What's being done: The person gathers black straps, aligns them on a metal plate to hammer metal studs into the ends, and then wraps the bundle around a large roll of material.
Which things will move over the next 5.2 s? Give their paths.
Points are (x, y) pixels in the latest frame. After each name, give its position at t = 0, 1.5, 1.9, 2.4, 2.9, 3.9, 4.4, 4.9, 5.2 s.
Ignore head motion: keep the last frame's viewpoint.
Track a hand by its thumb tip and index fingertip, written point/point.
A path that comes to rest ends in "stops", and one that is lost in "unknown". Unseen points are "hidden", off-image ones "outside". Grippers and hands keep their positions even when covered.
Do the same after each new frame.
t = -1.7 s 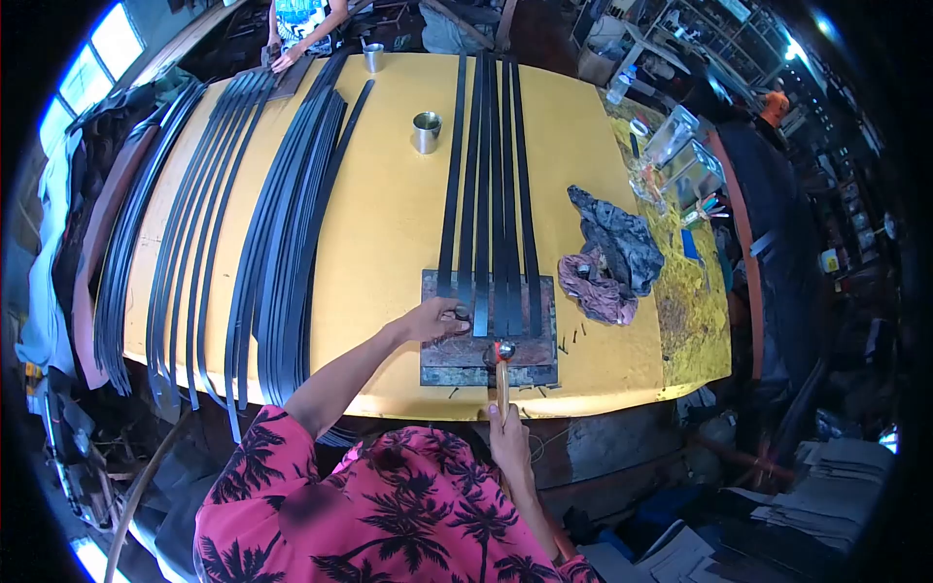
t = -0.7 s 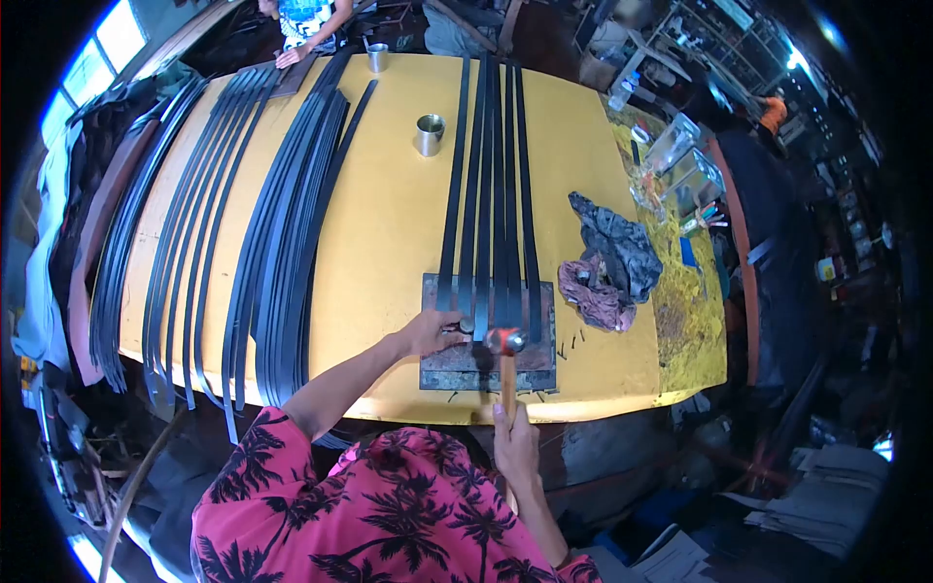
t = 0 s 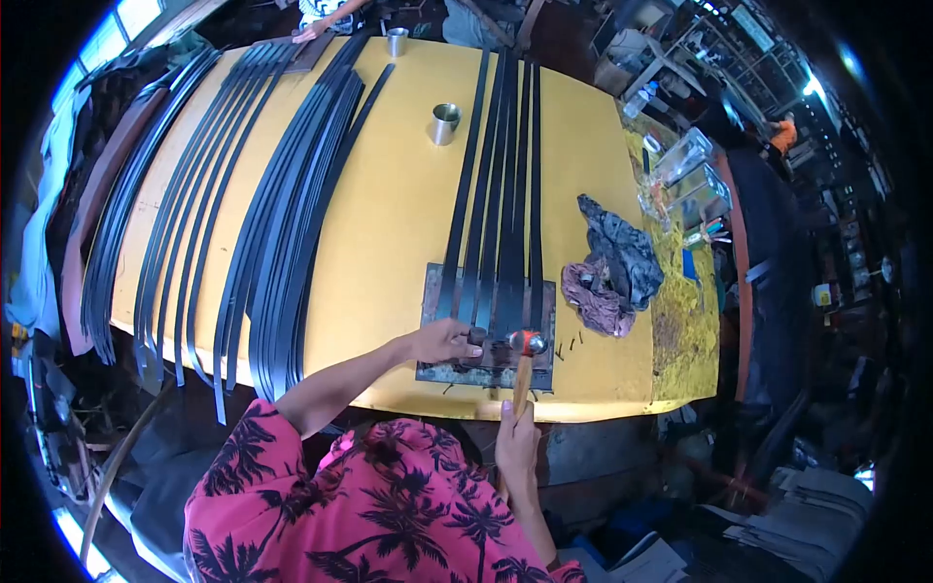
orange-headed hammer with wooden handle: (522, 382) (520, 386) (519, 385) (519, 385) (699, 463) (542, 382) (553, 387) (547, 392) (541, 383)
metal punch tool: (475, 337) (487, 314) (488, 313) (489, 314) (489, 332) (480, 358) (481, 339) (482, 320) (482, 307)
left hand: (479, 353)/(482, 345) (493, 330)/(489, 320) (494, 329)/(490, 319) (492, 331)/(489, 319) (487, 343)/(493, 325) (496, 365)/(472, 359) (500, 303)/(485, 294) (503, 275)/(486, 281) (497, 310)/(494, 312)
right hand: (509, 403)/(513, 407) (510, 404)/(518, 413) (510, 405)/(517, 414) (510, 405)/(515, 416) (633, 455)/(625, 425) (532, 400)/(534, 402) (541, 410)/(541, 417) (539, 412)/(539, 418) (533, 403)/(534, 408)

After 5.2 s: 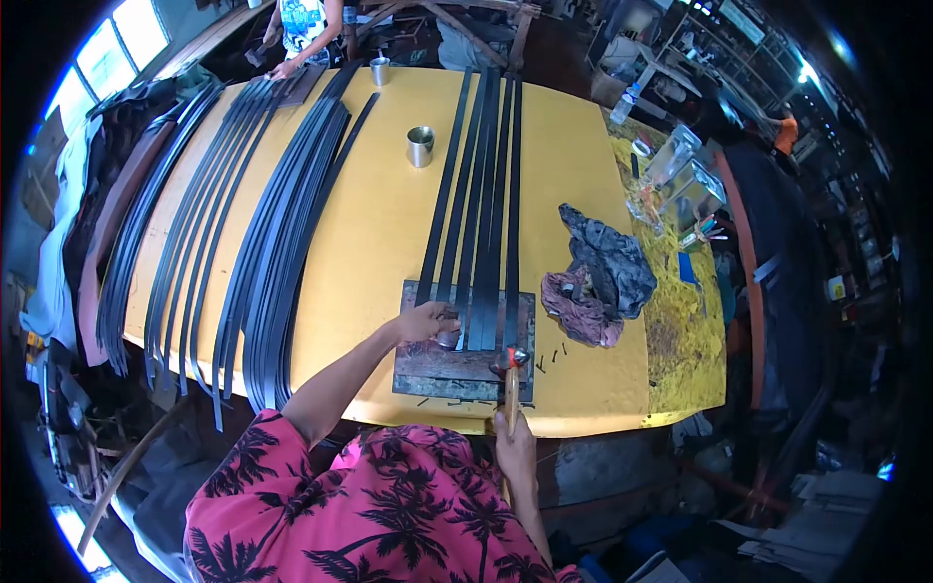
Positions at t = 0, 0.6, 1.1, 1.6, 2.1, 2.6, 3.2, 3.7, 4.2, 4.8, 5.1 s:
orange-headed hammer with wooden handle: (512, 394) (504, 394) (503, 394) (641, 438) (509, 398) (512, 379) (522, 399) (518, 399) (518, 399) (678, 456) (497, 396)
metal punch tool: (450, 319) (460, 329) (459, 336) (457, 345) (450, 345) (434, 367) (481, 329) (480, 329) (482, 330) (478, 343) (480, 341)
left hand: (463, 321)/(464, 324) (466, 343)/(463, 334) (463, 350)/(459, 335) (458, 356)/(458, 337) (458, 358)/(458, 352) (423, 351)/(434, 352) (489, 341)/(480, 336) (486, 343)/(473, 336) (487, 345)/(477, 334) (480, 355)/(480, 337) (476, 369)/(480, 351)
right hand: (501, 414)/(507, 420) (493, 413)/(500, 421) (493, 413)/(499, 421) (528, 424)/(533, 407) (494, 416)/(505, 421) (507, 402)/(517, 406) (516, 422)/(519, 429) (511, 420)/(516, 429) (511, 420)/(516, 428) (598, 439)/(586, 428) (493, 436)/(506, 432)

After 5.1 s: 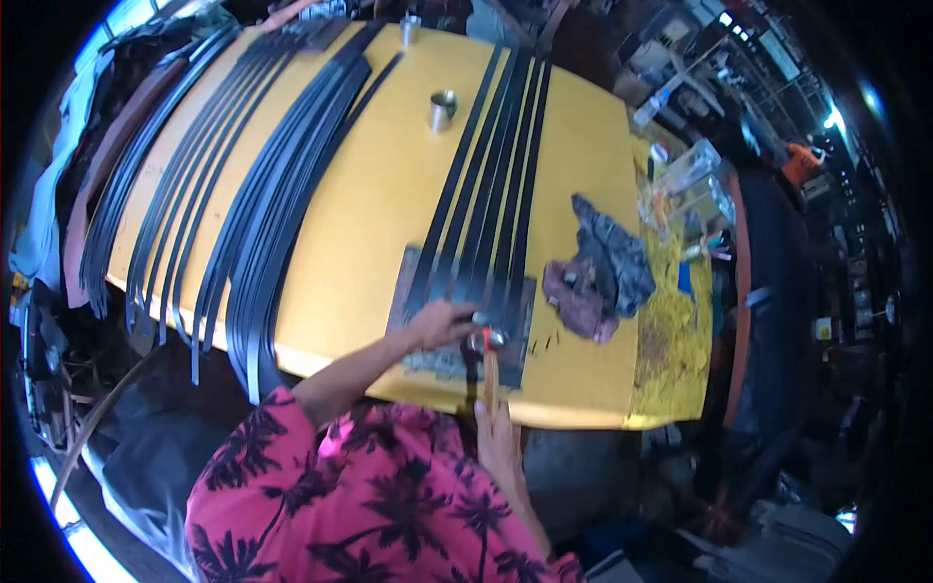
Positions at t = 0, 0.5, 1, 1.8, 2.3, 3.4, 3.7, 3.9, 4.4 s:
orange-headed hammer with wooden handle: (491, 379) (509, 379) (509, 378) (509, 379) (509, 379) (523, 394) (533, 395) stops
metal punch tool: (478, 319) (501, 297) (504, 301) (502, 302) (504, 302) (501, 320) (517, 311) stops
left hand: (471, 347)/(477, 330) (506, 311)/(499, 303) (505, 318)/(500, 305) (507, 319)/(499, 305) (508, 317)/(500, 305) (500, 330)/(499, 315) (523, 325)/(517, 320) (524, 326)/(515, 316) (523, 327)/(508, 319)
right hand: (483, 420)/(495, 416) (506, 401)/(510, 405) (507, 400)/(511, 407) (506, 398)/(510, 407) (506, 399)/(511, 407) (513, 411)/(517, 413) (530, 415)/(530, 420) (524, 417)/(525, 425) (526, 422)/(528, 432)

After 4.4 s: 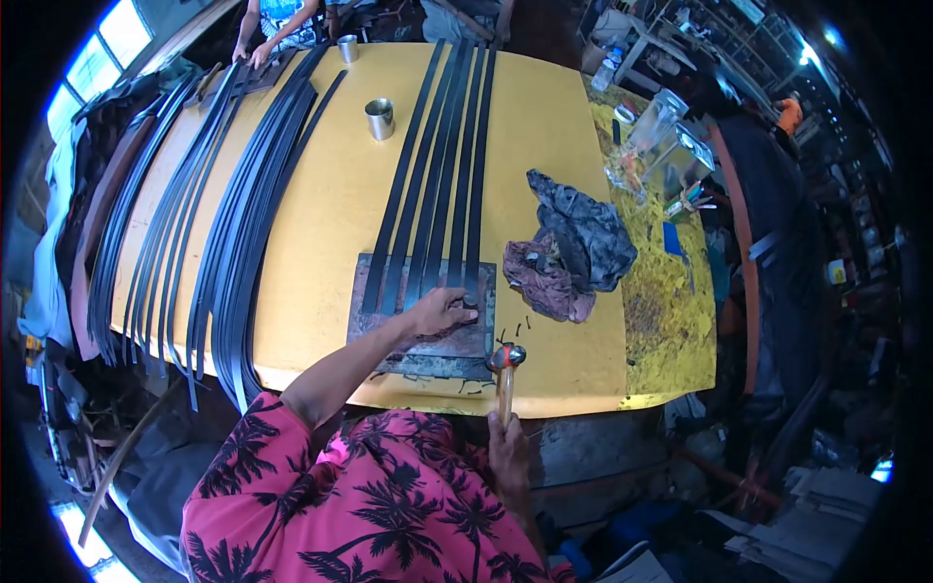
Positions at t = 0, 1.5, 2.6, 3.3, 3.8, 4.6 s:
orange-headed hammer with wooden handle: (504, 392) (493, 363) (556, 381) (556, 381) (556, 381) hidden
metal punch tool: (469, 302) (469, 321) (320, 350) (314, 351) hidden hidden
bunch of six black straps: (440, 168) (440, 168) (443, 169) (437, 164) (444, 156) (445, 145)
left hand: (475, 316)/(462, 310) (467, 333)/(470, 316) (322, 340)/(312, 336) (373, 265)/(359, 254) (419, 247)/(407, 246) (427, 229)/(433, 240)
right hand: (493, 415)/(501, 426) (468, 392)/(483, 389) (465, 274)/(480, 267) (436, 254)/(469, 251) (432, 250)/(448, 255) (416, 239)/(423, 239)

